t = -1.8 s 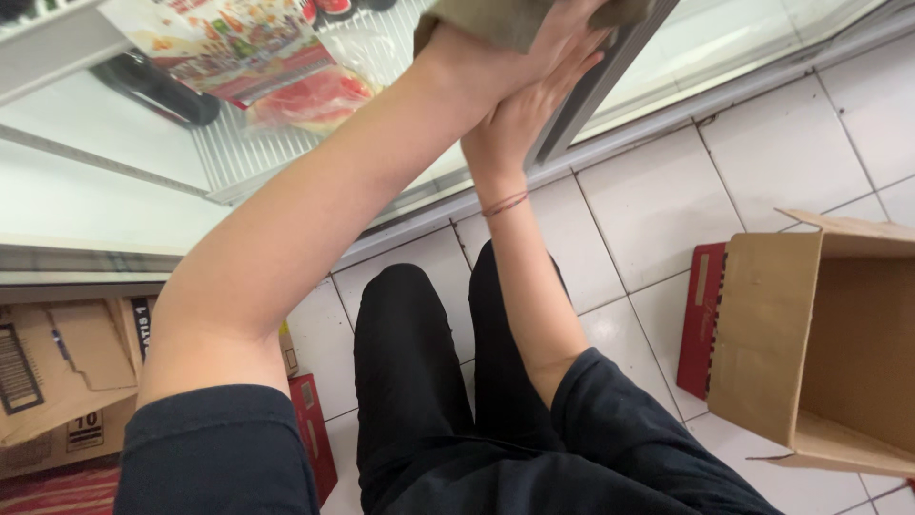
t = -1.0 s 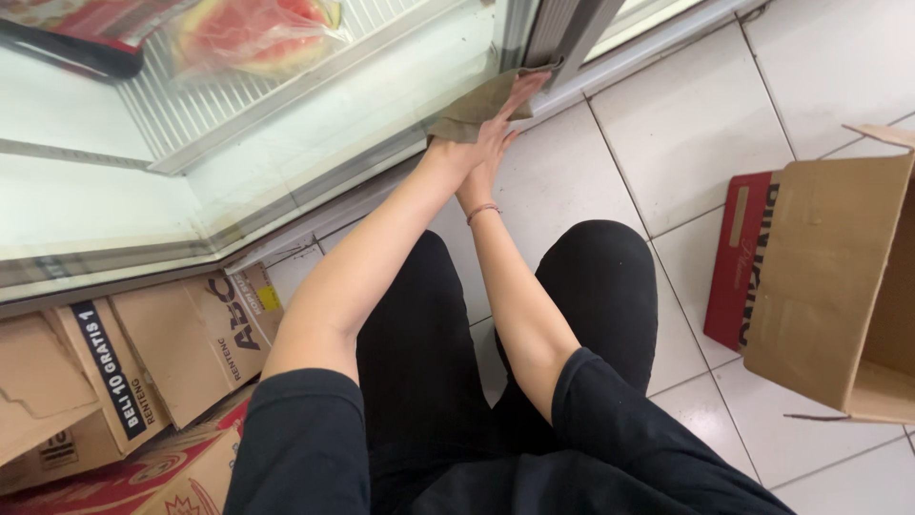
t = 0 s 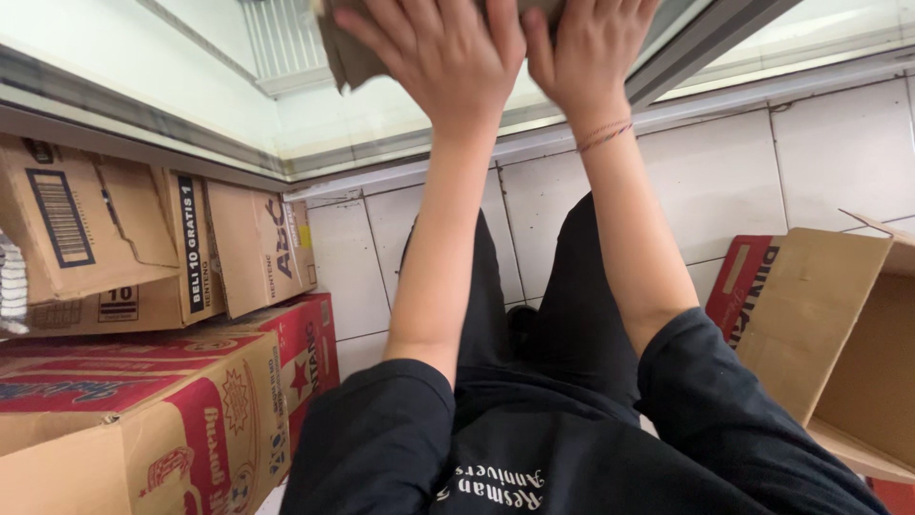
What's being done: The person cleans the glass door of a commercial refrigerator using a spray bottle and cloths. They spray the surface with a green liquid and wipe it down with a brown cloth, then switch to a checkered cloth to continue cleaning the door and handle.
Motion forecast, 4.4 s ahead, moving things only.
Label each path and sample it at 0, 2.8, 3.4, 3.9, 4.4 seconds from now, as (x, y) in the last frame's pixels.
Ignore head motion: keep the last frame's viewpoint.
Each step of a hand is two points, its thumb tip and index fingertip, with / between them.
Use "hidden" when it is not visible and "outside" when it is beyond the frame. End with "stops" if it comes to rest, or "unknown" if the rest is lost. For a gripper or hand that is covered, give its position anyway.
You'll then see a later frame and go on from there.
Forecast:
olive-brown cloth: hidden (554, 122) (410, 150) (395, 125) (328, 145)

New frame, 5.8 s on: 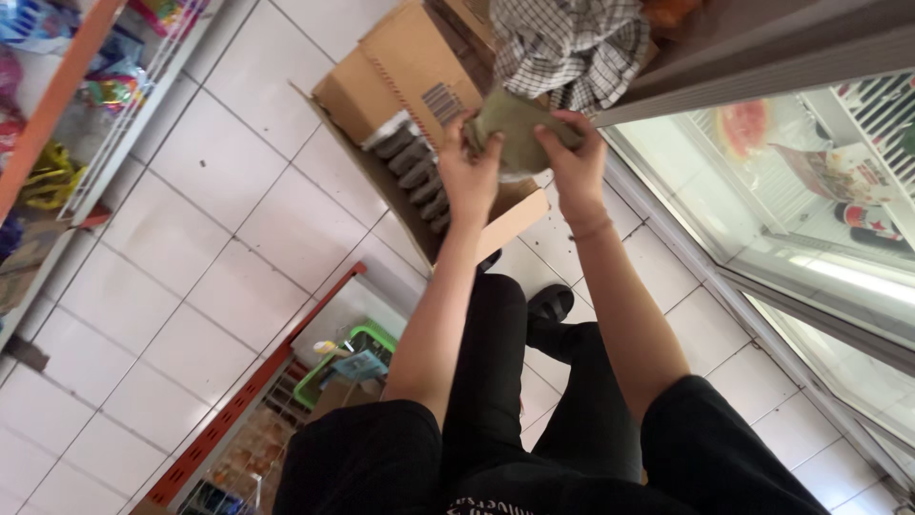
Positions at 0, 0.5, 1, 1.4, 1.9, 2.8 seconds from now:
olive-brown cloth: (518, 132) (491, 154) (502, 157) (469, 131) stops
checkered cloth: (569, 50) (567, 25) (566, 14) (849, 42) hidden hidden
left hand: (500, 132)/(474, 108) (457, 147)/(430, 110) (497, 125)/(477, 72) (699, 171)/outside unknown
right hand: (541, 128)/(551, 115) (536, 95)/(566, 30) (599, 49)/(626, 17) outside unknown

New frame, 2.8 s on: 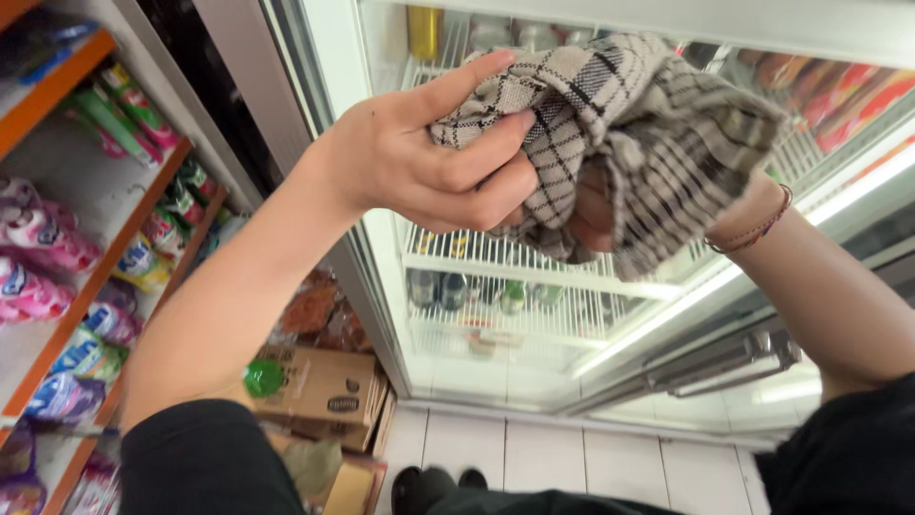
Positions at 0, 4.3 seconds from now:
checkered cloth: (608, 143) outside
left hand: (509, 176)/(523, 160) outside
right hand: (582, 204)/(570, 182) outside

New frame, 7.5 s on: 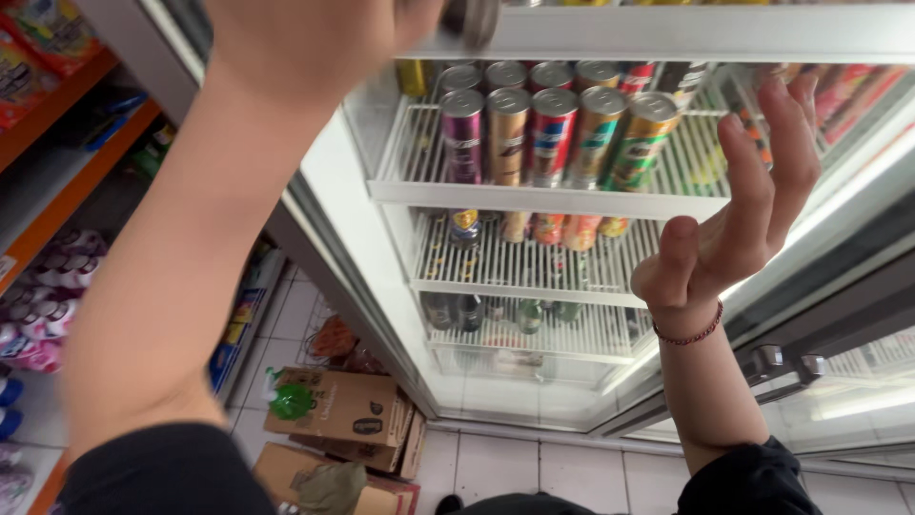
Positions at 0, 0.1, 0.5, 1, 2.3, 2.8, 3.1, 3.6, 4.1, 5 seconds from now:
checkered cloth: (466, 21) (506, 37) (257, 45) (306, 210) (513, 213) (524, 215) (590, 285) (678, 335) (797, 286) (604, 271)
left hand: (454, 31)/outside (468, 26)/outside (305, 111)/(304, 63) (363, 254)/(311, 200) (528, 257)/(566, 246) (570, 241)/(600, 213) (614, 323)/(643, 295) (665, 368)/(709, 359) (796, 337)/(829, 314) (613, 310)/(636, 288)
right hand: (685, 211)/(726, 117) (630, 208)/(663, 116) (496, 205)/(518, 132) (438, 247)/(459, 192) (654, 324)/(669, 287) (706, 350)/(717, 312) (761, 364)/(768, 329) (812, 375)/(819, 345) (854, 387)/(865, 355) (755, 401)/(755, 371)

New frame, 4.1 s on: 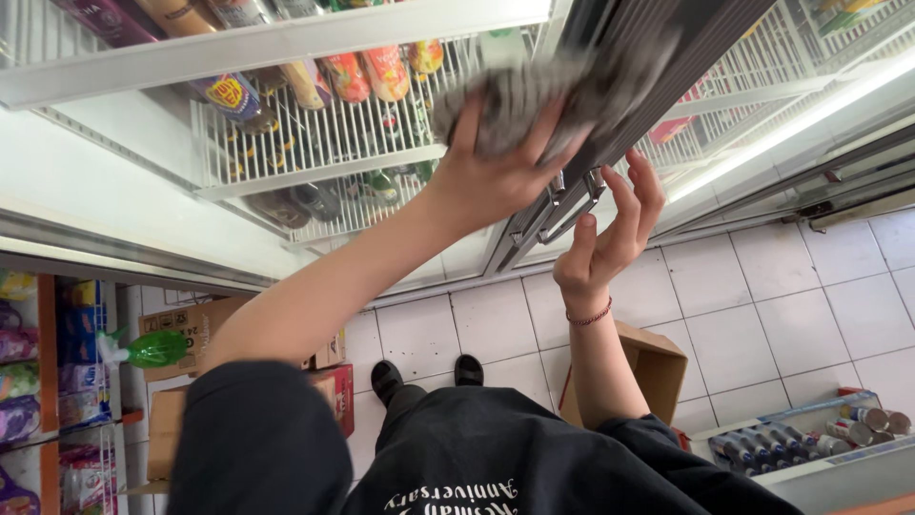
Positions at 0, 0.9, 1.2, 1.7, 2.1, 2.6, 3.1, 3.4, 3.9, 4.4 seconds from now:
checkered cloth: (543, 100) (344, 135) (387, 219) (205, 193) (70, 232) (233, 286) (292, 256) (246, 239) (295, 248) (310, 243)
left hand: (551, 162)/(575, 128) (380, 178)/(382, 148) (401, 250)/(418, 234) (247, 218)/(250, 204) (84, 246)/(96, 238) (244, 298)/(248, 280) (313, 263)/(316, 258) (286, 245)/(273, 235) (319, 232)/(295, 237) (338, 251)/(333, 242)
right hand: (591, 209)/(605, 168) (514, 246)/(514, 212) (458, 260)/(453, 228) (339, 293)/(327, 264) (254, 304)/(237, 275) (280, 300)/(267, 278) (360, 277)/(356, 260) (391, 269)/(390, 254) (427, 280)/(430, 263) (462, 264)/(468, 249)

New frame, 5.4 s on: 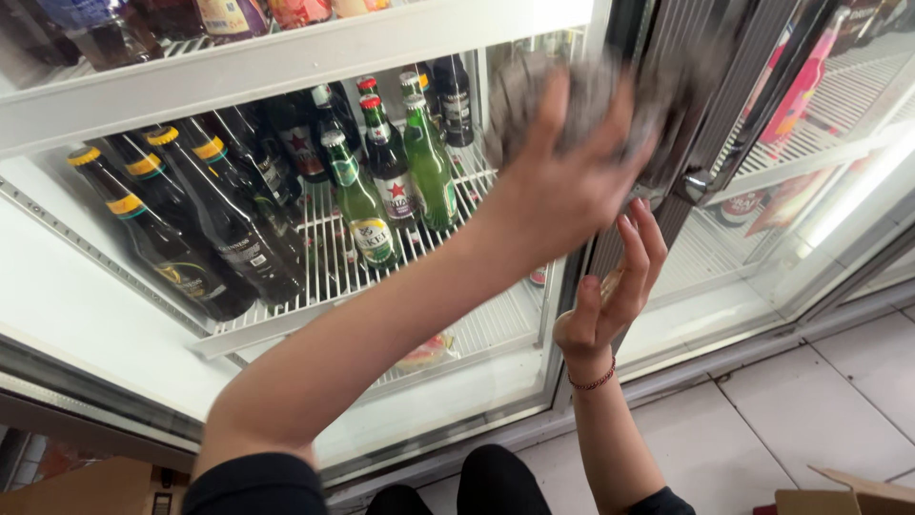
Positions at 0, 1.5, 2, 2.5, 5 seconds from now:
checkered cloth: (593, 103) (249, 363) (247, 453) (241, 421) hidden
left hand: (606, 182)/(624, 149) (310, 382)/(278, 366) (295, 445)/(265, 429) (258, 400)/(232, 409) unknown
right hand: (597, 273)/(626, 215) (366, 418)/(372, 362) (301, 471)/(304, 421) (298, 486)/(287, 450) (469, 407)/(462, 386)

